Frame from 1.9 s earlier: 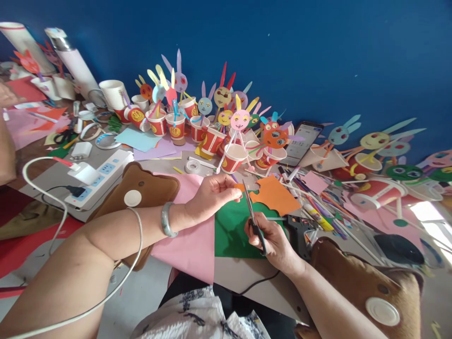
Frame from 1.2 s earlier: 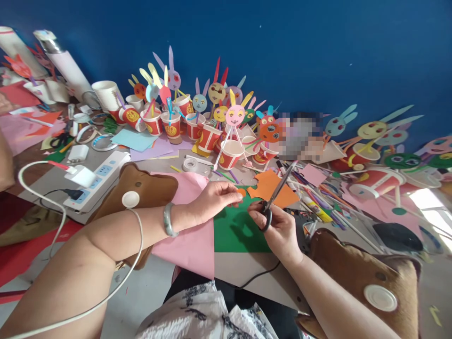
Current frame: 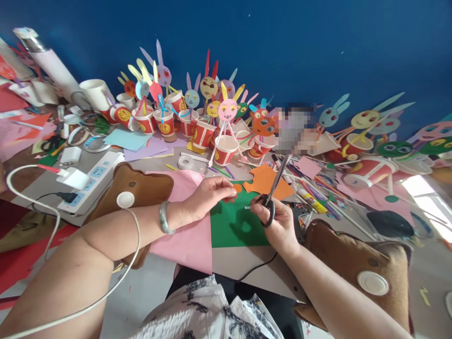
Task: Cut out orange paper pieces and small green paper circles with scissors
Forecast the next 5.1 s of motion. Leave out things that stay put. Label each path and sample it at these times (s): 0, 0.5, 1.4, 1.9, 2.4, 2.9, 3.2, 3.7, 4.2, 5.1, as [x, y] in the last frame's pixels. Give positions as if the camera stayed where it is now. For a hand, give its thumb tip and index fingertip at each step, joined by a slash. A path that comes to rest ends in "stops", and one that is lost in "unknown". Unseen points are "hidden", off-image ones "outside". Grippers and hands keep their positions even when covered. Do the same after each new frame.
black-handled scissors: [273, 191] [272, 201] [265, 199] [267, 201] [267, 200] [269, 200] [271, 199] [269, 201] [259, 205] [245, 208]
small orange paper piece: [237, 188] [244, 210] [241, 196] [246, 209] [246, 208] [246, 208] [245, 204] [239, 189] stops
left hand: [239, 190]/[233, 192] [246, 213]/[242, 213] [241, 195]/[237, 197] [243, 210]/[242, 210] [242, 209]/[241, 210] [244, 211]/[242, 212] [244, 206]/[240, 206] [240, 192]/[234, 193] [242, 186]/[233, 191] [243, 187]/[236, 193]
right hand: [251, 203]/[253, 211] [247, 210]/[249, 210] [245, 212]/[249, 216] [245, 212]/[251, 213] [245, 212]/[251, 213] [245, 211]/[250, 212] [246, 210]/[251, 213] [246, 214]/[249, 216] [246, 230]/[240, 213] [239, 233]/[237, 226]

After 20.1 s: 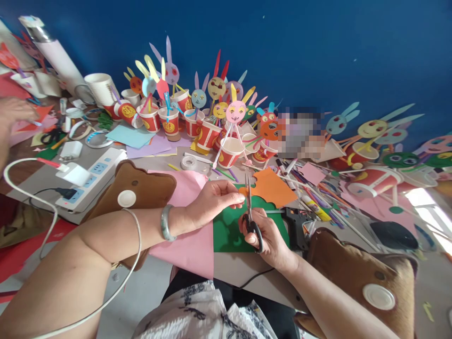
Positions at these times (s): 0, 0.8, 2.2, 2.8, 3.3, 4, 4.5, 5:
left hand: [247, 196]/[239, 200] [245, 196]/[237, 199] [241, 191]/[236, 194] [245, 193]/[238, 197] [244, 194]/[236, 196] [242, 191]/[236, 193] [242, 184]/[236, 192] [244, 193]/[238, 194]

